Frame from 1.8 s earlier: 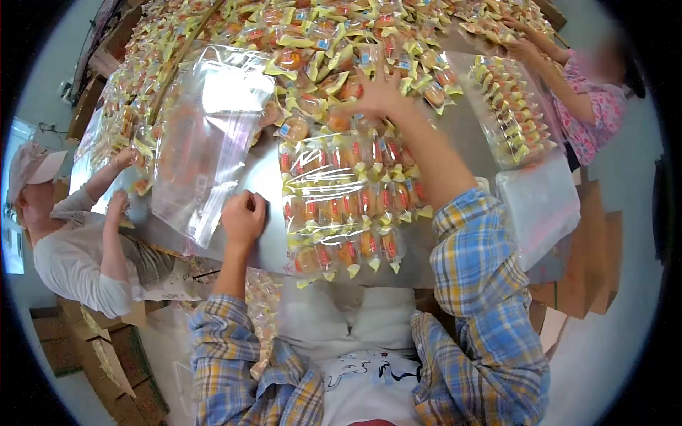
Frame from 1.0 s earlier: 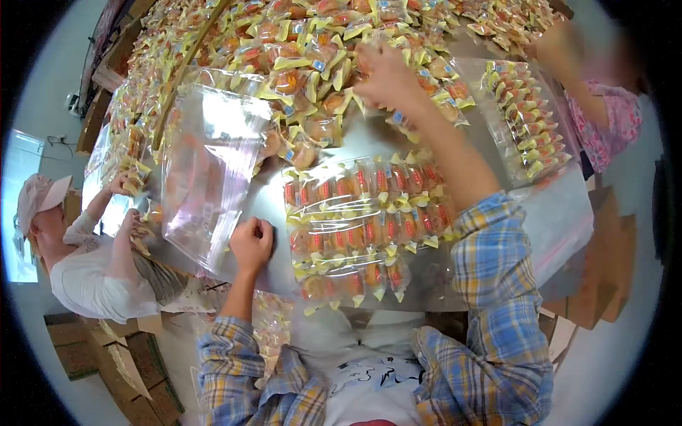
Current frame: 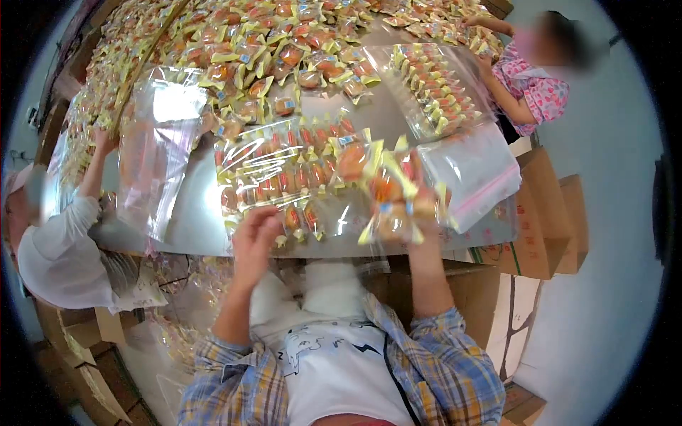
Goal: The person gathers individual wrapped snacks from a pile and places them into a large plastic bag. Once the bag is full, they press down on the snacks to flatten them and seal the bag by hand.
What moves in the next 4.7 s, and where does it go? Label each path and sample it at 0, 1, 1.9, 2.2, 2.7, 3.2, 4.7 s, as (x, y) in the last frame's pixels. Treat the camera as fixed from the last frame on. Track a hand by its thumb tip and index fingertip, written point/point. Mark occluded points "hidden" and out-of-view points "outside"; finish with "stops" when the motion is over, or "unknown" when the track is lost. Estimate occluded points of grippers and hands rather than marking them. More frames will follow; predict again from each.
large clear plastic bag of snacks: (290, 186) (293, 190) (295, 195) (296, 188) (298, 190) (294, 190) (299, 198)
handful of yellow wrapped snacks: (396, 195) (394, 282) (399, 296) (401, 299) (400, 285) (401, 283) (364, 260)
yellow wrapped snack cake: hidden (346, 227) (349, 248) (364, 218) (365, 212) stops
left hand: (271, 218)/(275, 210) (352, 252)/(336, 236) (355, 253)/(344, 255) (367, 235)/(356, 219) (375, 230)/(359, 201) (374, 225)/(361, 201) (353, 262)/(341, 233)
right hand: (450, 190)/(408, 151) (410, 285)/(394, 243) (414, 304)/(400, 258) (412, 307)/(399, 261) (434, 280)/(403, 245) (441, 276)/(407, 244) (389, 240)/(359, 232)

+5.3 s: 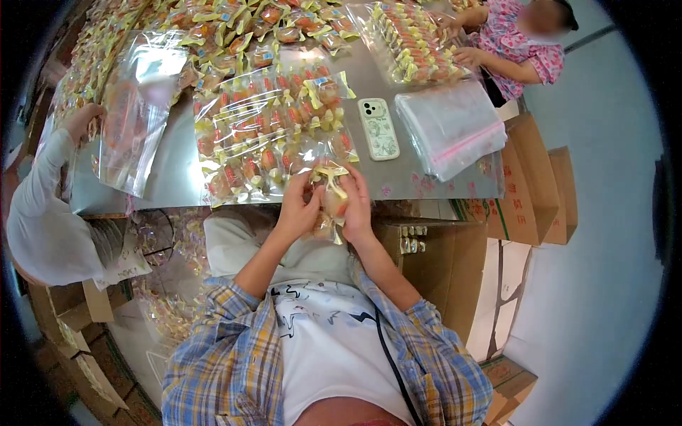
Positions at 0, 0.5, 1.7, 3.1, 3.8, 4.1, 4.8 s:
handful of yellow wrapped snacks: (330, 197) (327, 196) (357, 223) (342, 219) (340, 206) (334, 210) (332, 204)
left hand: (321, 187)/(314, 159) (324, 174)/(316, 162) (328, 192)/(324, 177) (317, 195)/(315, 174) (313, 176)/(303, 164) (313, 177)/(304, 163) (303, 179)/(300, 176)
right hand: (348, 176)/(340, 166) (343, 192)/(343, 175) (375, 197)/(357, 193) (333, 213)/(341, 180) (333, 204)/(336, 188) (324, 208)/(328, 181) (322, 199)/(331, 166)

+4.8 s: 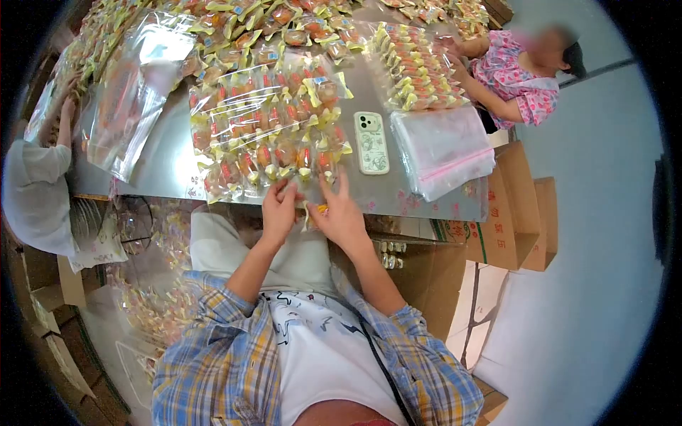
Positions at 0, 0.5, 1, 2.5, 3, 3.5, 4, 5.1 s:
large clear plastic bag of snacks: (269, 135) (267, 136) (270, 133) (265, 127) (268, 132) (263, 135) (260, 134) (255, 134)
handful of yellow wrapped snacks: (319, 213) (319, 202) (324, 199) (308, 236) (316, 211) (294, 192) (290, 195) (276, 200)
left hand: (293, 184)/(289, 181) (288, 167)/(294, 174) (288, 180)/(285, 175) (295, 168)/(298, 151) (268, 201)/(269, 190) (261, 204)/(251, 191) (236, 195)/(228, 187) (247, 202)/(249, 181)
right hand: (309, 207)/(322, 174) (315, 194)/(324, 170) (316, 191)/(336, 166) (303, 227)/(316, 192) (313, 197)/(310, 201) (290, 210)/(295, 177) (277, 212)/(287, 173) (265, 217)/(282, 164)

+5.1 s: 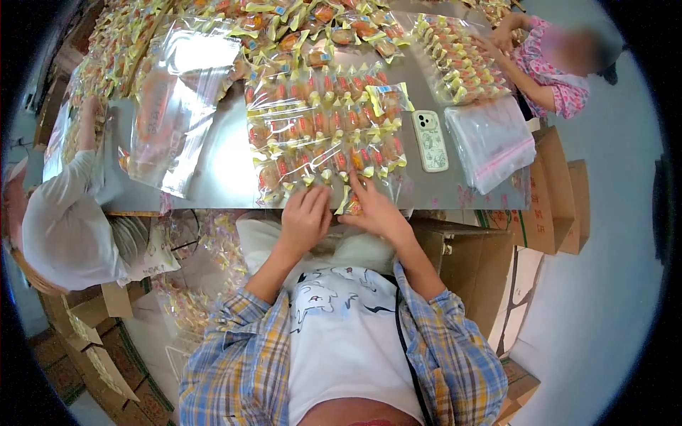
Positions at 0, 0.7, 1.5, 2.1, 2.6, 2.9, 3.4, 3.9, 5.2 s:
handful of yellow wrapped snacks: (352, 204) (354, 203) (366, 193) (354, 191) (356, 194) (374, 196) (358, 191) (356, 185) (360, 164)
left hand: (324, 209)/(327, 189) (345, 189)/(353, 171) (338, 188)/(343, 174) (340, 187)/(344, 168) (340, 186)/(342, 169) (337, 184)/(343, 170) (333, 184)/(341, 170) (333, 181)/(338, 167) (329, 187)/(333, 168)
right hand: (342, 222)/(353, 169) (345, 219)/(354, 172) (361, 199)/(374, 182) (352, 210)/(369, 183) (350, 208)/(362, 190) (370, 216)/(368, 201) (365, 203)/(354, 180) (359, 199)/(354, 174) (352, 174)/(358, 149)

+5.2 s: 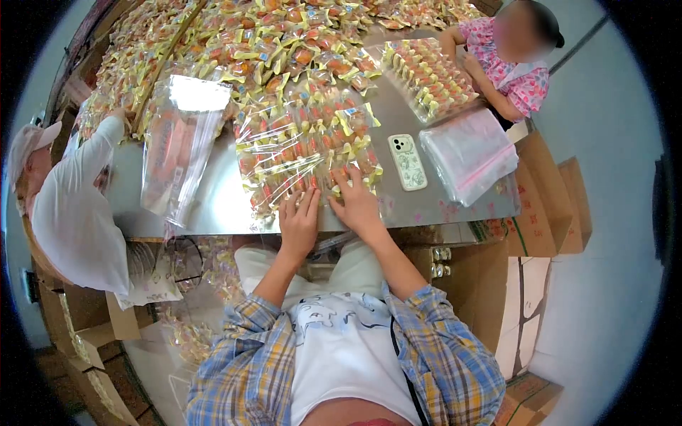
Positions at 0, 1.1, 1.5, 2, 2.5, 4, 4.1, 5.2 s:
handful of yellow wrapped snacks: (338, 186) (340, 188) (365, 204) (365, 216) (334, 209) (337, 193) (336, 193) (331, 187)
left hand: (312, 208)/(314, 191) (318, 196)/(317, 183) (318, 197)/(316, 183) (316, 203)/(315, 186) (314, 200)/(314, 182) (317, 187)/(315, 166) (315, 188)/(313, 166) (316, 191)/(313, 172)
right hand: (332, 196)/(335, 173) (338, 194)/(338, 176) (363, 206)/(361, 192) (364, 226)/(363, 209) (334, 213)/(324, 203) (336, 197)/(324, 172) (335, 196)/(325, 172) (328, 188)/(323, 164)

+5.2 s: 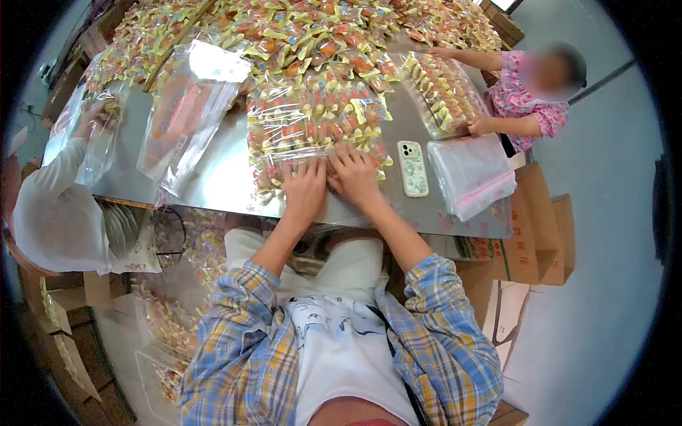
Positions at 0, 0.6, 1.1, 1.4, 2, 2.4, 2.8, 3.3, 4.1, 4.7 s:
handful of yellow wrapped snacks: (336, 176) (353, 172) (361, 174) (359, 172) (355, 166) hidden hidden hidden hidden hidden
left hand: (321, 177)/(321, 158) (335, 173)/(334, 157) (345, 173)/(346, 152) (340, 167)/(344, 150) (338, 168)/(341, 153) (346, 177)/(346, 152) (348, 176)/(345, 148) (339, 162)/(340, 148) (332, 169)/(335, 150) (324, 178)/(330, 158)
right hand: (333, 176)/(332, 151) (379, 192)/(367, 165) (362, 194)/(364, 165) (355, 189)/(356, 164) (352, 175)/(359, 152) (377, 177)/(375, 146) (371, 173)/(374, 149) (364, 165)/(372, 148) (343, 190)/(343, 164) (340, 174)/(340, 150)

